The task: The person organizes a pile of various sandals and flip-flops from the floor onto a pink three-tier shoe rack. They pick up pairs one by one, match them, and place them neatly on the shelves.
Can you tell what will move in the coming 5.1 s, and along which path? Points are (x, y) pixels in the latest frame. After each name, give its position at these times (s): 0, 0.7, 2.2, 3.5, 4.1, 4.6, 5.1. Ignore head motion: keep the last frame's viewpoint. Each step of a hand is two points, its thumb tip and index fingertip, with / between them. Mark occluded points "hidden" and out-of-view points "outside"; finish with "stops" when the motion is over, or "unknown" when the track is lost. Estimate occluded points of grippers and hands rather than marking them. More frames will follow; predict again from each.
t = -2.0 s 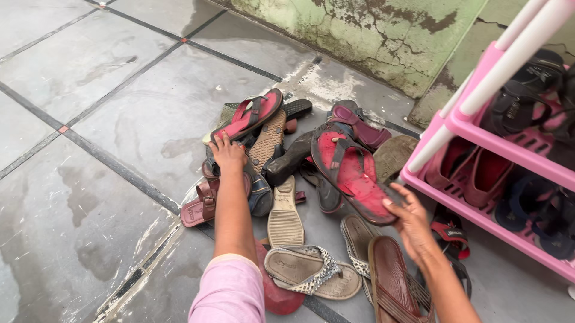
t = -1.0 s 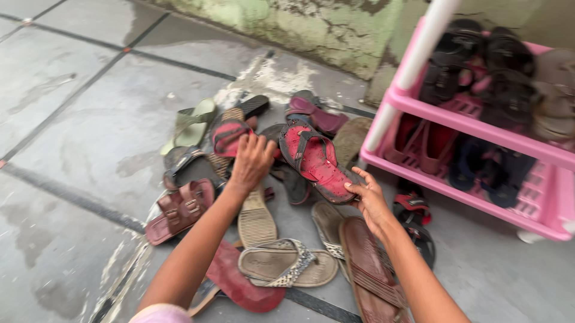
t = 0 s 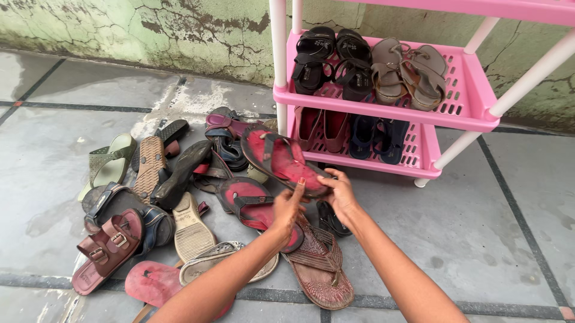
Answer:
red and black flip-flop: (283, 161) (224, 189) (388, 97) (428, 61) (429, 60) (423, 63) (423, 63)
red and black flip-flop: (256, 211) (265, 211) (491, 81) (467, 76) (468, 76) (463, 73) (463, 73)
left hand: (301, 183)/(304, 195) (228, 214)/(231, 227) (362, 131)/(366, 145) (432, 84)/(404, 68) (432, 91)/(403, 74) (391, 159)/(396, 100) (238, 174)/(234, 159)
right hand: (320, 177)/(325, 168) (273, 258)/(282, 208) (553, 105)/(548, 93) (474, 107)/(489, 106) (476, 104)/(487, 104) (440, 132)/(473, 133) (347, 161)/(360, 152)

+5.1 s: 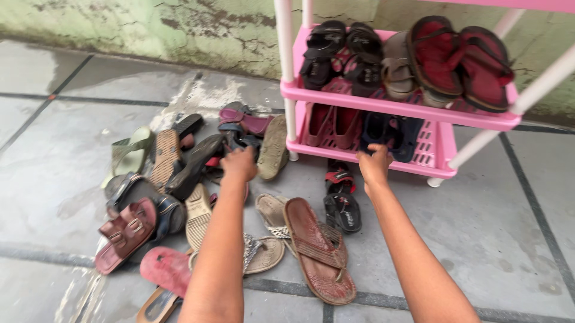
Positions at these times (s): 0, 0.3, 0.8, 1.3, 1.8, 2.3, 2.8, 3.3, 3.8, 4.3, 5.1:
black wedge sandal with red strap: (195, 166) (195, 166) (195, 166) (193, 149) (295, 149) (347, 175) (399, 162) (380, 161) (378, 153) (397, 137) outside
black wedge sandal with red strap: (341, 197) (341, 197) (341, 197) (341, 197) (341, 197) (341, 197) (347, 195) (340, 190) (328, 174) (302, 170) (360, 30)
left hand: (252, 166)/(248, 152) (192, 188)/(185, 180) (206, 185)/(180, 172) (197, 176)/(192, 180) (285, 183)/(298, 182) (334, 190)/(349, 197) (360, 223)/(344, 210) (345, 225)/(340, 202) (332, 198)/(325, 188) (307, 200)/(294, 191) (365, 125)/(336, 109)
right hand: (358, 156)/(372, 147) (333, 166)/(335, 163) (326, 180)/(327, 179) (359, 174)/(362, 179) (328, 173)/(325, 174) (363, 205)/(360, 179) (409, 200)/(416, 176) (403, 175)/(406, 157) (382, 181)/(385, 149) (430, 154)/(418, 125) outside

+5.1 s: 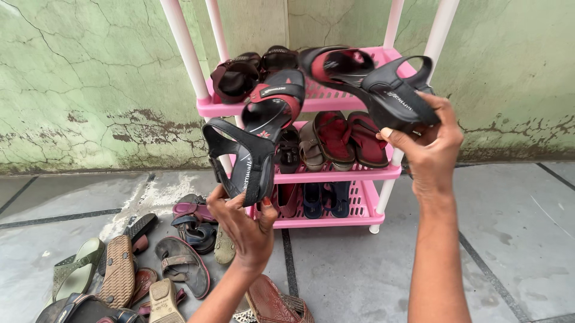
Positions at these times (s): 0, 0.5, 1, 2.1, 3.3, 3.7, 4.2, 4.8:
black wedge sandal with red strap: (370, 83) (374, 57) (386, 58) (382, 59) (379, 63) (380, 62) (381, 73) (381, 73)
black wedge sandal with red strap: (258, 135) (284, 201) (290, 207) (306, 190) (335, 59) (337, 60) (337, 72) (337, 72)
left hand: (274, 202)/(249, 196) (281, 238)/(263, 225) (287, 253)/(271, 235) (300, 234)/(281, 212) (352, 84)/(346, 65) (348, 96)/(333, 62) (310, 173)/(298, 149) (192, 276)/(184, 277)
right hand: (383, 131)/(411, 96) (362, 90)/(388, 67) (380, 87)/(395, 65) (378, 82)/(410, 57) (378, 93)/(403, 67) (378, 94)/(403, 66) (385, 131)/(415, 107) (286, 241)/(284, 226)

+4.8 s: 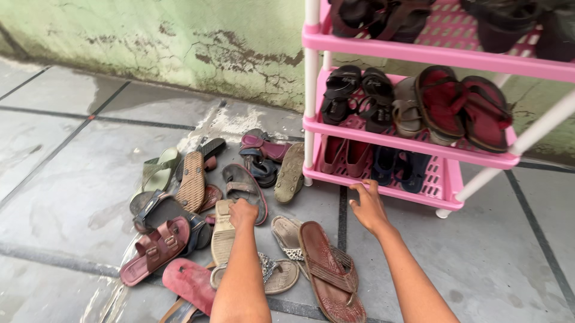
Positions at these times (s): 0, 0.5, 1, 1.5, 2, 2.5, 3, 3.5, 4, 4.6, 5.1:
olive green sandal: (290, 173) (290, 173) (290, 173) (287, 175) (320, 187) (307, 174) (265, 187) (278, 186) (282, 188) (345, 212) (350, 219)
olive green sandal: (157, 174) (157, 174) (157, 174) (157, 174) (157, 174) (157, 174) (157, 174) (164, 172) (188, 147) (292, 212) (292, 212)
left hand: (253, 207)/(245, 205) (252, 214)/(246, 205) (305, 195)/(284, 171) (295, 191)/(272, 195) (320, 199)/(340, 199) (226, 200)/(228, 196) (167, 192)/(166, 184) (172, 176)/(170, 167) (178, 165)/(182, 151) (266, 205)/(271, 196) (302, 242)/(278, 214)
right hand: (352, 202)/(353, 187) (347, 213)/(340, 201) (324, 202)/(323, 183) (323, 202)/(332, 187) (325, 193)/(330, 190) (331, 176)/(329, 166) (282, 202)/(296, 178) (295, 207)/(304, 194) (303, 198)/(307, 200) (362, 204)/(364, 212) (372, 219)/(372, 205)

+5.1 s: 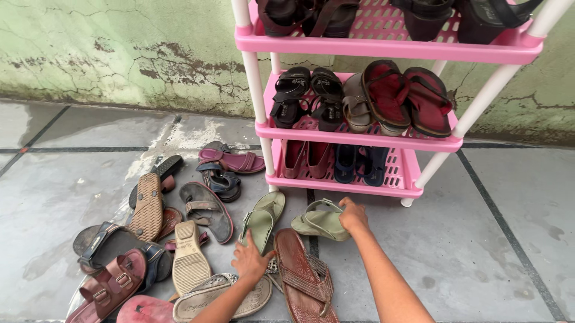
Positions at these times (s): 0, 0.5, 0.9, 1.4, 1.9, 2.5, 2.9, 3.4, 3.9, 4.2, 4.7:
olive green sandal: (322, 222) (318, 214) (306, 210) (316, 156) (392, 85) (354, 90) (348, 89) (354, 87) (349, 84) (333, 83) (334, 85)
olive green sandal: (261, 222) (264, 220) (246, 213) (245, 182) (287, 177) (288, 155) (290, 108) (300, 78) (298, 81) stops
left hand: (275, 254)/(246, 228) (263, 250)/(242, 230) (243, 238)/(229, 226) (236, 224)/(214, 208) (272, 220)/(249, 202) (279, 204)/(258, 187) (292, 154)/(270, 148) (310, 111)/(287, 90) (304, 116)/(288, 94) (309, 117)/(288, 89) (311, 108)/(290, 96)
right hand: (344, 217)/(343, 203) (325, 223)/(341, 207) (303, 217)/(319, 206) (323, 151)/(344, 140) (403, 98)/(405, 102) (341, 119)/(356, 103) (361, 113)/(388, 102) (345, 127)/(358, 101) (336, 113)/(346, 97) (317, 116)/(328, 97) (324, 119)/(332, 98)

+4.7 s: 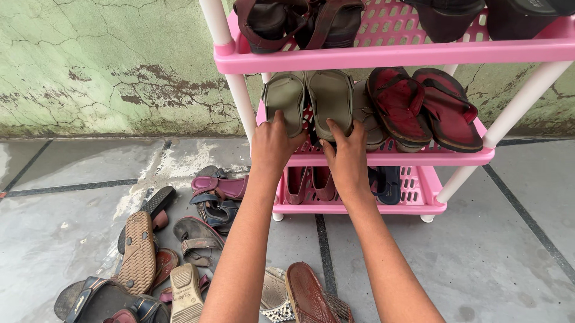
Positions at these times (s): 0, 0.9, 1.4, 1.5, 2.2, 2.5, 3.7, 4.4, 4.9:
olive green sandal: (284, 104) (277, 120) stops
maroon double-buckle sandal: outside outside outside outside outside outside (328, 246) (322, 237) (326, 233)
beige-soled sandal with purple strap: (186, 293) (186, 293) (186, 293) (186, 293) (186, 293) (186, 293) (186, 293) (201, 304) (163, 275)
left hand: (307, 131)/(281, 120) (280, 221)/(267, 218) (274, 257)/(254, 252) (260, 256)/(248, 251) (117, 302)/(81, 318) outside (254, 263)/(248, 251) (203, 285)/(175, 288) (154, 265)/(157, 269)
right hand: (322, 144)/(329, 120) (321, 183)/(321, 154) (327, 212)/(321, 199) (323, 214)/(318, 202) (287, 247)/(281, 237) (281, 248)/(276, 239) (337, 244)/(337, 220) (335, 231)/(334, 221) (340, 228)/(336, 219)

